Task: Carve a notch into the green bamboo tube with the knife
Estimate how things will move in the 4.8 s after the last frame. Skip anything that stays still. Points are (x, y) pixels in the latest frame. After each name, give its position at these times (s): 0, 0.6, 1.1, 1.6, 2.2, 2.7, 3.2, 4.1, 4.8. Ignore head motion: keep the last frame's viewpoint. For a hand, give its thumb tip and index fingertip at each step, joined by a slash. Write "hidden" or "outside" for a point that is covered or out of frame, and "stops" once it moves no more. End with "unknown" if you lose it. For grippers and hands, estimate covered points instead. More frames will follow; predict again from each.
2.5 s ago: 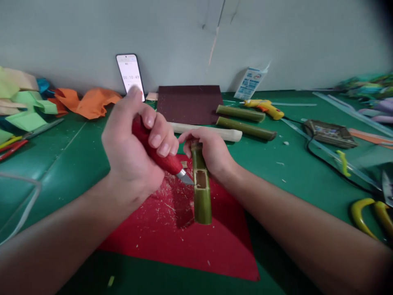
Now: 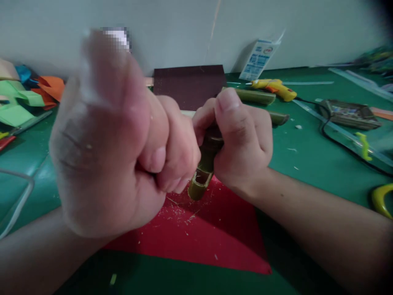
red-handled carving knife: hidden hidden (134, 157) (139, 153) (146, 148) (164, 165) (168, 159) hidden (155, 151)
right hand: (216, 88)/(203, 146) (211, 92)/(202, 156) (216, 91)/(195, 147) (216, 86)/(202, 146) (214, 89)/(202, 149) (219, 89)/(193, 149) (220, 92)/(195, 149) (219, 89)/(196, 141) (210, 91)/(191, 149)

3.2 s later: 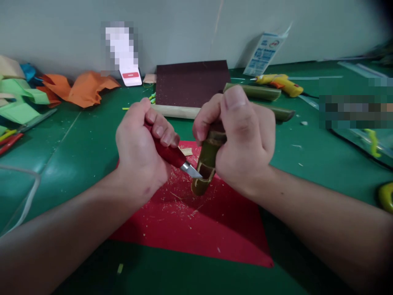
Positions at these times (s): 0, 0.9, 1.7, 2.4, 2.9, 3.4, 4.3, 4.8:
red-handled carving knife: (172, 155) hidden (162, 145) (153, 153) (147, 159) (159, 148) (134, 130) (136, 116)
green bamboo tube with a notch: (208, 161) (208, 160) (204, 162) (205, 165) (207, 160) (206, 160) (210, 151) (201, 145)
right hand: (227, 85)/(201, 144) (225, 83)/(201, 136) (217, 84)/(196, 143) (216, 94)/(195, 143) (235, 84)/(198, 139) (237, 91)/(201, 143) (211, 98)/(199, 120) (198, 108)/(186, 110)

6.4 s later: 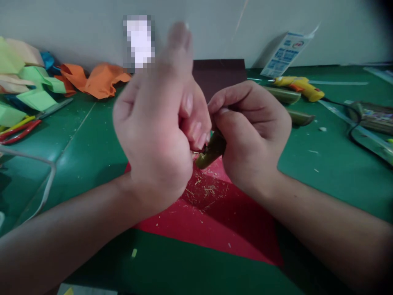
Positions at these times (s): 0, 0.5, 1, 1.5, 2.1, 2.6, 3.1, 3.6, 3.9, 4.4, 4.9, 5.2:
red-handled carving knife: hidden (189, 146) (187, 149) (183, 151) hidden hidden (163, 142) (183, 144) (175, 147) (172, 148) hidden hidden
green bamboo tube with a notch: (213, 150) (211, 151) (214, 150) (217, 147) (213, 150) (222, 149) (231, 148) (223, 149) (225, 149) (225, 151) (226, 152) (223, 152)
right hand: (218, 114)/(209, 114) (220, 114)/(214, 112) (220, 114)/(214, 111) (217, 115)/(217, 114) (220, 115)/(217, 114) (226, 119)/(223, 117) (226, 120)/(229, 122) (234, 113)/(237, 118) (229, 120)/(235, 121) (226, 124)/(227, 125) (224, 126)/(224, 130) (227, 121)/(227, 126)

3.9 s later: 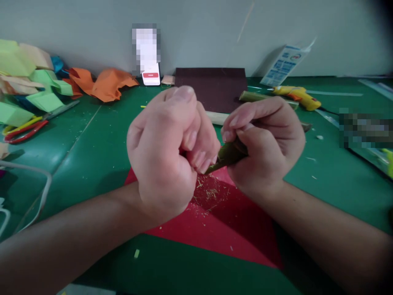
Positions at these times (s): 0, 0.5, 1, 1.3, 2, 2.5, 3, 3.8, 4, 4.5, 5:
left hand: (195, 84)/(178, 152) (212, 114)/(201, 166) unknown
right hand: (232, 128)/(239, 129) (230, 131)/(232, 133) (228, 133)/(228, 137) (230, 128)/(231, 133) (236, 132)/(239, 136) (241, 126)/(247, 126) (248, 114)/(245, 122) (239, 131)/(239, 145) (238, 126)/(238, 147) (236, 133)/(235, 150) (235, 137)/(234, 150)

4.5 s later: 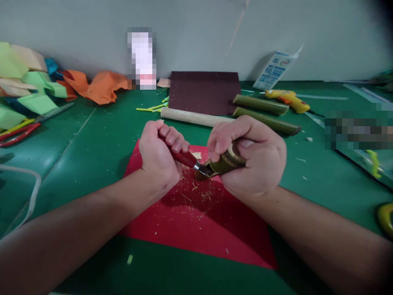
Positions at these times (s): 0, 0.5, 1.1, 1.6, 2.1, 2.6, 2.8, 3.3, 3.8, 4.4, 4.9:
red-handled carving knife: (184, 157) (179, 152) (182, 154) (177, 160) (172, 153) (168, 167) (171, 167) (173, 168) (173, 177) (163, 174) hidden
left hand: (167, 123)/(160, 137) (159, 107)/(154, 127) (167, 113)/(160, 132) (153, 112)/(165, 145) (194, 155)/(175, 148) (174, 172)/(184, 161) (177, 173)/(185, 161) (175, 172)/(188, 164) (180, 180)/(186, 173) (172, 177)/(181, 168) unknown
right hand: (224, 138)/(222, 154) (224, 141)/(221, 154) (218, 143)/(214, 156) (219, 146)/(215, 155) (213, 142)/(214, 158) (208, 142)/(215, 160) (208, 144)/(216, 160) (210, 145)/(220, 160) (208, 142)/(217, 158) (207, 144)/(220, 163) (208, 144)/(218, 159)

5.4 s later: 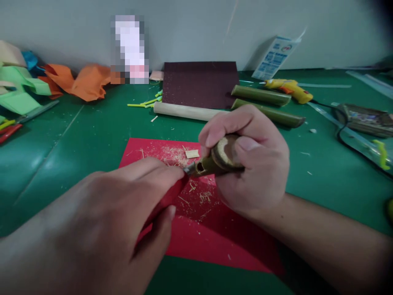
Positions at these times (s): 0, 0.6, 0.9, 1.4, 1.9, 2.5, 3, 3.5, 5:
red-handled carving knife: hidden (173, 177) (175, 176) (173, 169) (181, 159) (161, 143) (178, 158) (106, 95) (169, 161)
green bamboo tube with a notch: (215, 161) (206, 158) (205, 156) (206, 157) (204, 160) (222, 149) (221, 152) (171, 133) (229, 132)
right hand: (223, 140)/(216, 149) (220, 128)/(207, 144) (212, 135)/(203, 141) (212, 133)/(201, 142) (216, 147)/(205, 157) (249, 89)/(237, 108) (244, 101)/(238, 111) (202, 94)/(190, 122) (228, 94)/(216, 96)

